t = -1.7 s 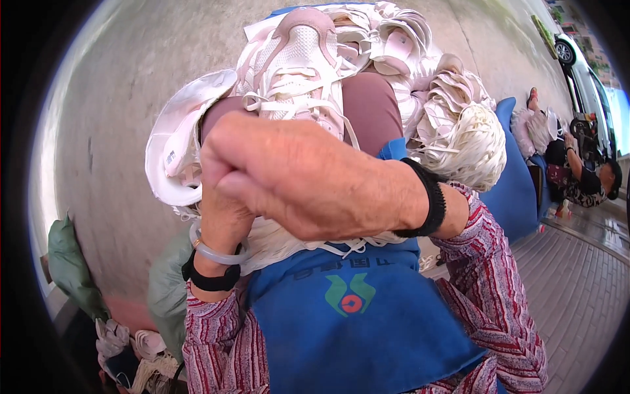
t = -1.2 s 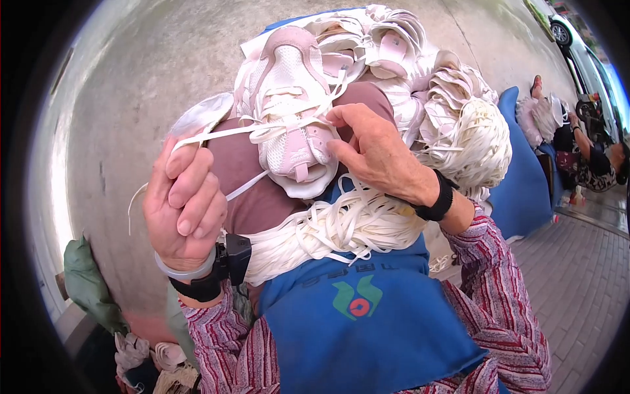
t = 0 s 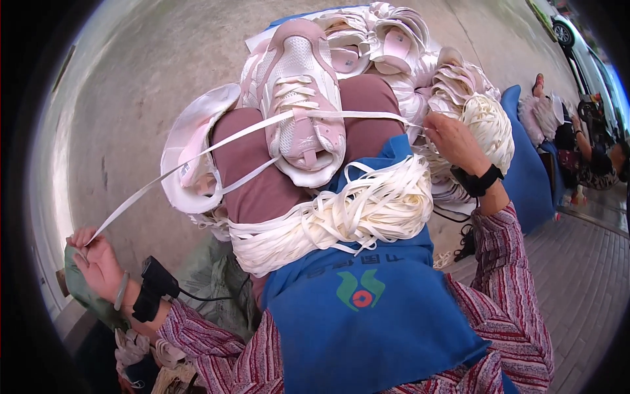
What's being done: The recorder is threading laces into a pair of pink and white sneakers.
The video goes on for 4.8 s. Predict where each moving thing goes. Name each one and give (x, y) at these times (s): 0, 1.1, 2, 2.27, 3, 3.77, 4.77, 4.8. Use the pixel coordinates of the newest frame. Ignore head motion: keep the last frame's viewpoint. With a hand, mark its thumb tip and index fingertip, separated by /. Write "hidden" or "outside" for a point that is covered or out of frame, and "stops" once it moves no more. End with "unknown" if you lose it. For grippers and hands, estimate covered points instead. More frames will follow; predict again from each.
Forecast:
left hand: (72, 250)/(72, 245) (265, 115)/(265, 120) (271, 121)/(264, 132) (277, 140)/(268, 149) (242, 123)/(237, 120) (277, 132)/(279, 120) (268, 133)/(270, 126) (269, 133)/(270, 126)
right hand: (430, 128)/(427, 118) (308, 102)/(307, 111) (336, 129)/(342, 134) (343, 134)/(350, 138) (332, 112)/(331, 103) (322, 135)/(330, 117) (320, 132)/(331, 128) (320, 132)/(331, 128)

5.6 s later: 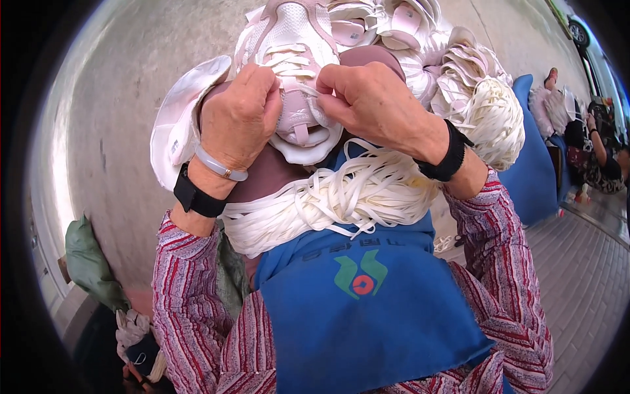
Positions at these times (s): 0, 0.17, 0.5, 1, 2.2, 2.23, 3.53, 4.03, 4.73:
left hand: (274, 90)/(271, 87) (268, 108)/(268, 102) (270, 92)/(273, 81) (264, 95)/(265, 86) (60, 179)/(61, 167) (64, 175)/(64, 164) (289, 138)/(295, 148) (279, 133)/(286, 132) (273, 117)/(287, 136)
right hand: (326, 97)/(333, 95) (336, 96)/(343, 89) (338, 87)/(343, 82) (327, 99)/(331, 92) (389, 93)/(379, 82) (385, 97)/(375, 86) (332, 104)/(331, 67) (336, 102)/(334, 67) (339, 114)/(336, 79)

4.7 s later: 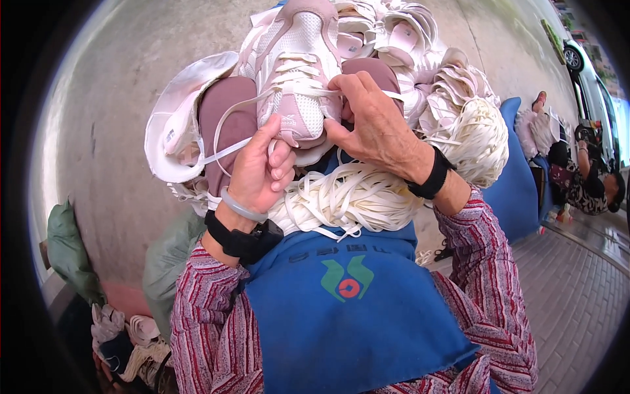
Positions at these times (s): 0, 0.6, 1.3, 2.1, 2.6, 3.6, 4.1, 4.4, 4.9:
left hand: (272, 117)/(284, 136) (285, 135)/(291, 146) (64, 198)/(66, 184) (203, 117)/(216, 105) (247, 106)/(247, 104) (259, 90)/(260, 95) (260, 91)/(259, 84) (273, 119)/(262, 87) (268, 102)/(276, 79)
right hand: (335, 120)/(335, 87) (341, 106)/(344, 91) (490, 37)/(477, 97) (369, 113)/(359, 106) (376, 108)/(380, 105) (339, 99)/(342, 96) (333, 100)/(343, 86) (323, 124)/(345, 101) (339, 113)/(338, 95)

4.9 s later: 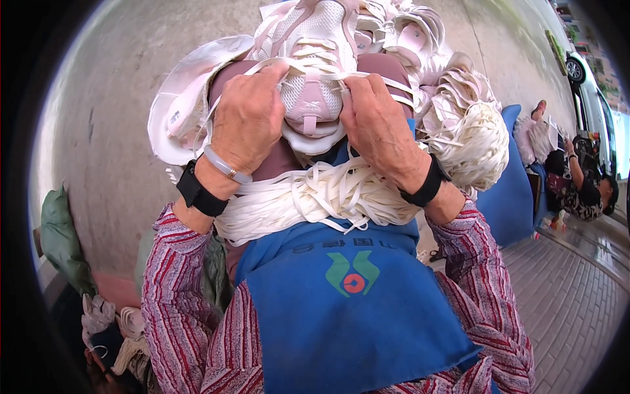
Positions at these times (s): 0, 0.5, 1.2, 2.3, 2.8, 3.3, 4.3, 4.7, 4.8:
white flat shoelace: (314, 67) (315, 61) (298, 73) (307, 77) (299, 76) (293, 76) (296, 85) (287, 111) (286, 114)
left hand: (276, 91)/(286, 68) (286, 89)/(293, 79) (338, 225)/(336, 216) (305, 116)/(316, 140) (319, 141)/(325, 168) (308, 153)/(319, 180) (289, 185)/(303, 210) (250, 186)/(276, 210) (252, 191)/(276, 212)
right hand: (348, 108)/(348, 89) (339, 115)/(334, 92) (336, 132)/(330, 136) (355, 132)/(341, 106) (330, 59)/(330, 47) (302, 42)/(294, 32) (317, 31)/(308, 22) (321, 24)/(313, 19) (320, 26)/(312, 20)

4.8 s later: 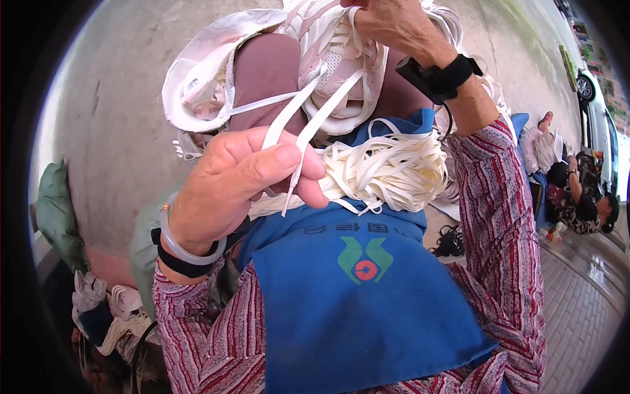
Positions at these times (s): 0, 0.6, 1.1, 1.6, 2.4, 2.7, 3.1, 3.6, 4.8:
white flat shoelace: (325, 79) (346, 60) (358, 47) (366, 48) (364, 55) (357, 57) (349, 59) (337, 60) (332, 53)
left hand: (290, 143)/(308, 171) (319, 202)/(319, 219) (248, 109)/(272, 136) (148, 80)/(183, 84) (203, 92)/(240, 94) (314, 126)/(323, 135) (280, 123)/(300, 142) (269, 137)/(286, 159) (184, 89)/(211, 113)
right hand: (360, 7)/(353, 1) (388, 69)/(372, 53) (361, 170)/(369, 163) (367, 188)/(371, 176) (340, 281)/(333, 269) (320, 275)/(321, 263) (372, 139)/(370, 114) (379, 63)/(379, 58) (362, 24)/(343, 28)

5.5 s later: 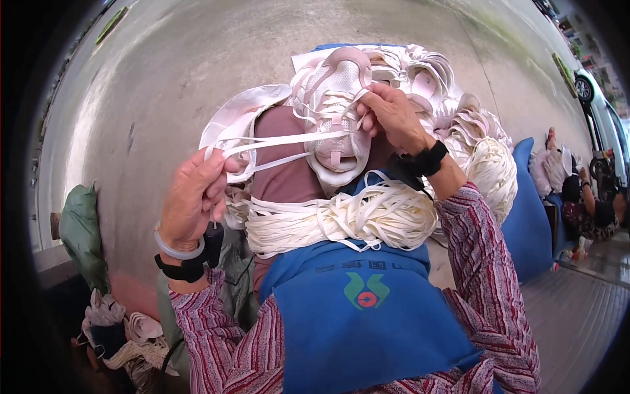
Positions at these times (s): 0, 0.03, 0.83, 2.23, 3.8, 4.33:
white flat shoelace: (325, 123) (325, 123) (339, 125) (347, 137) (358, 113) (379, 96)
left hand: (215, 155)/(234, 171) (213, 159)/(233, 174) (386, 276)/(377, 275) (319, 241)/(322, 256) (235, 153)/(274, 179) (308, 87)/(327, 44)
right hand: (363, 96)/(360, 105) (361, 97)/(358, 108) (375, 106)/(373, 109) (363, 194)/(357, 182) (340, 265)/(335, 222) (412, 118)/(390, 52)

